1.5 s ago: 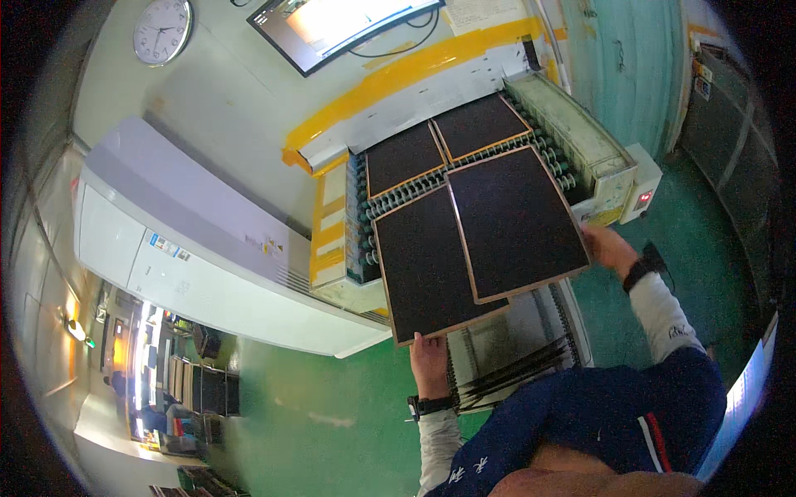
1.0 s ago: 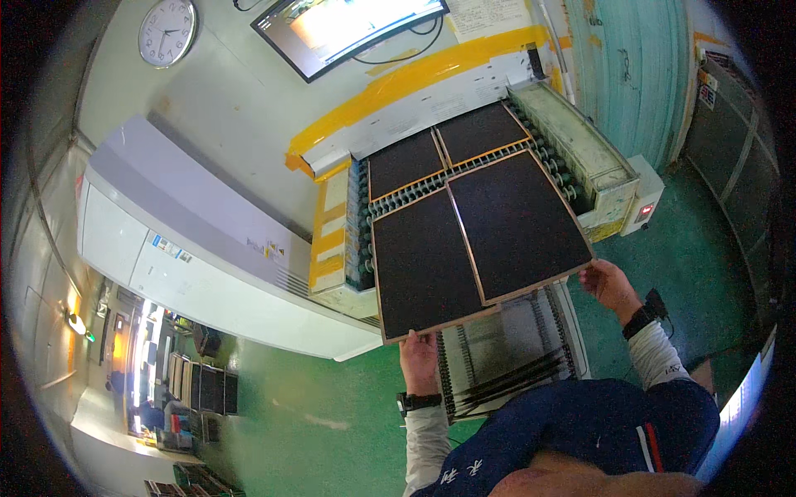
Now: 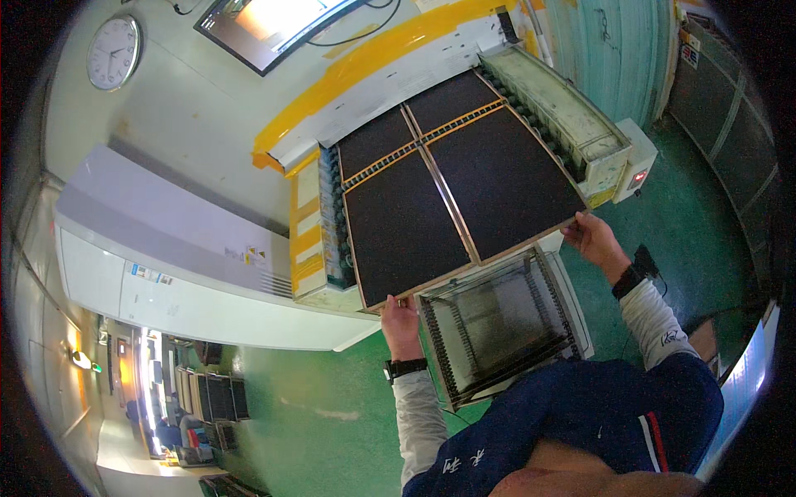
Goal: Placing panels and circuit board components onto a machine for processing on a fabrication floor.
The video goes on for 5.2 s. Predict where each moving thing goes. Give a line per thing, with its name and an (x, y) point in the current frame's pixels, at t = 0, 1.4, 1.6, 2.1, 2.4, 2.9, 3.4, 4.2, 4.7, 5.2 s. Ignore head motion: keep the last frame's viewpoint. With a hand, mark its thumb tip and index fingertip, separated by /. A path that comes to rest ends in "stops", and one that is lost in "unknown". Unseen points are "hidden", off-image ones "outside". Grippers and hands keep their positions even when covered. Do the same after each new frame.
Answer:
black copper-edged panel: (402, 226) (399, 213) (399, 214) (390, 205) stops
black copper-edged panel: (502, 181) (496, 166) (497, 165) (484, 154) stops
left hand: (388, 299)/(387, 291) (389, 282)/(382, 275) (387, 280)/(383, 274) (400, 314)/(401, 313) (411, 375)/(413, 372) (447, 398)/(446, 397) (454, 397)/(449, 397) stops
right hand: (582, 213)/(576, 218) (572, 196)/(567, 202) (570, 194)/(565, 200) (571, 196)/(564, 203) (546, 263)/(543, 270) (524, 363)/(516, 358) (533, 349)/(533, 347) stops

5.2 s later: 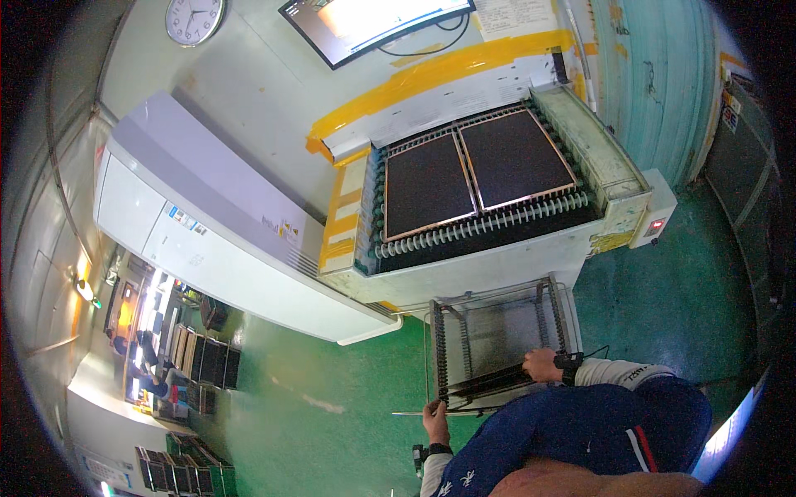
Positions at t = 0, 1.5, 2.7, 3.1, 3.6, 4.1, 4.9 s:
black copper-edged panel: (488, 375) (482, 378) (457, 282) (455, 279) (444, 269) (447, 255) (441, 246)
black copper-edged panel: (489, 381) (482, 385) (466, 278) (466, 274) (529, 238) (543, 222) (540, 215)
left hand: (444, 403)/(439, 402) (447, 399)/(444, 398) (444, 370)/(456, 361) (430, 353)/(444, 338) (428, 338)/(430, 331) (421, 330)/(422, 325) (413, 320)/(414, 313)
right hand: (531, 372)/(529, 369) (538, 364)/(536, 363) (516, 276)/(510, 281) (514, 274)/(509, 280) (583, 248)/(573, 251) (606, 273)/(599, 277) (597, 266)/(589, 272)

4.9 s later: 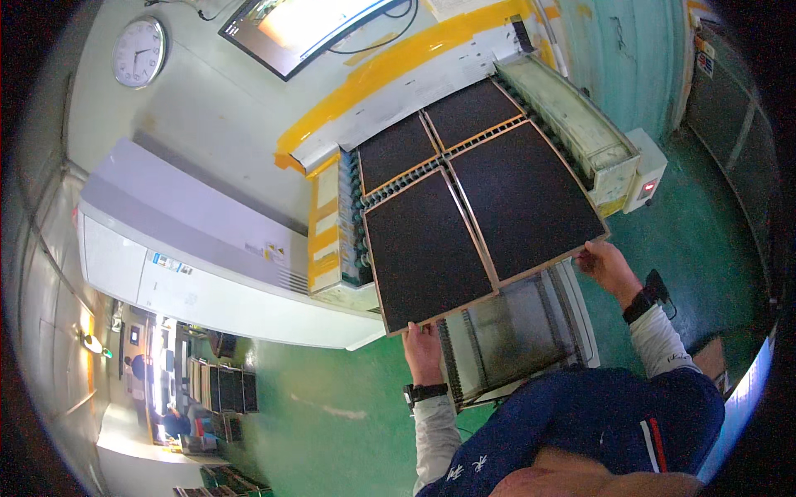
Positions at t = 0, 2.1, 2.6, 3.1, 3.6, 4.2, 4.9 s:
black copper-edged panel: (425, 250) (416, 213) (408, 212) stops
black copper-edged panel: (525, 200) (507, 168) stops
left hand: (411, 325)/(411, 318) (403, 294)/(402, 287) (438, 349)/(429, 338) (430, 400)/(427, 399) (455, 402)/(454, 401) stops
right hand: (594, 241)/(585, 249) (577, 215)/(571, 224) (563, 226)/(554, 235) (519, 381)/(510, 371) (526, 388)/(513, 379) (538, 373)/(537, 369) (539, 374)/(540, 370)

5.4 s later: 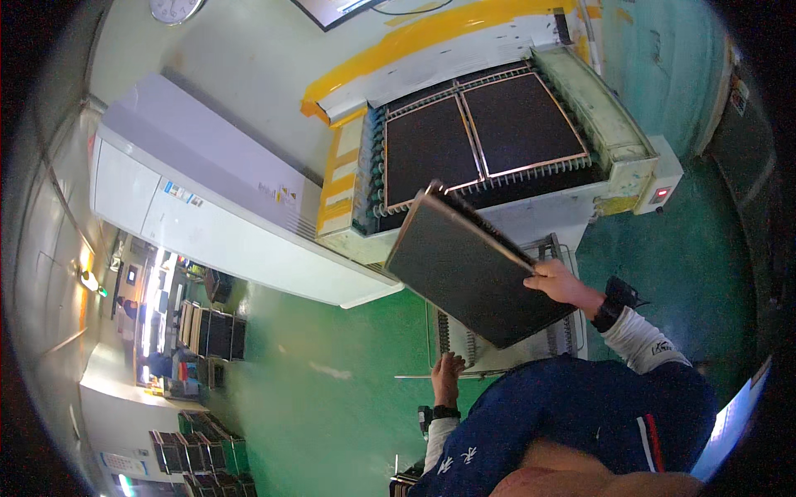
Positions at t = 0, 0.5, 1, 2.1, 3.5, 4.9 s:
black copper-edged panel: (479, 258) (459, 268) (453, 271) (439, 258) (436, 236) (438, 208)
black copper-edged panel: (473, 273) (465, 266) (465, 267) (532, 233) (560, 209) (544, 185)
left hand: (447, 356)/(454, 355) (435, 356)/(453, 340) (424, 355)/(434, 336) (425, 336)/(428, 323) (411, 313)/(414, 303) (411, 278)/(416, 272)
right hand: (527, 284)/(535, 282) (514, 274)/(511, 276) (512, 269)/(504, 272) (590, 282)/(585, 281) (609, 262)/(602, 263) (590, 237)/(585, 234)

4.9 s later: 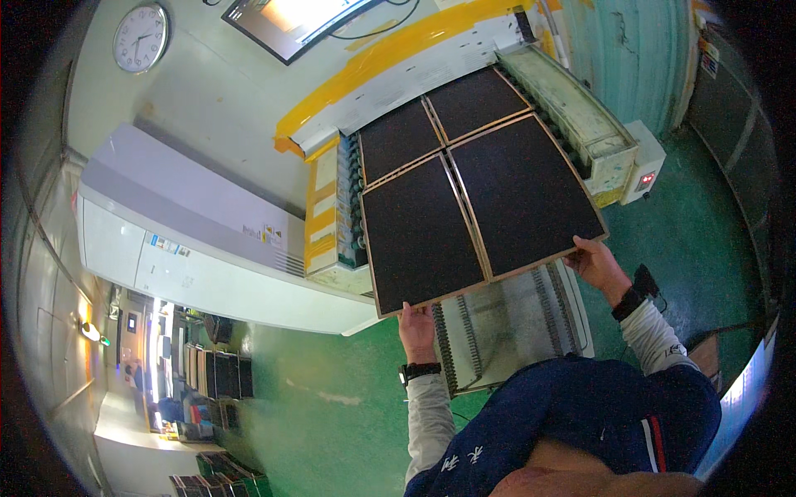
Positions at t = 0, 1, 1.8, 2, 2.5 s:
black copper-edged panel: (420, 232) (417, 225) (415, 219) stops
black copper-edged panel: (524, 194) (520, 184) (517, 176) (516, 176) (514, 170)
left hand: (403, 305)/(407, 299) (401, 293)/(405, 292) (399, 286)/(402, 286) (397, 287)/(401, 283) (437, 305)/(442, 296)
right hand: (577, 238)/(572, 236) (572, 228)/(567, 233) (569, 221)/(564, 226) stops

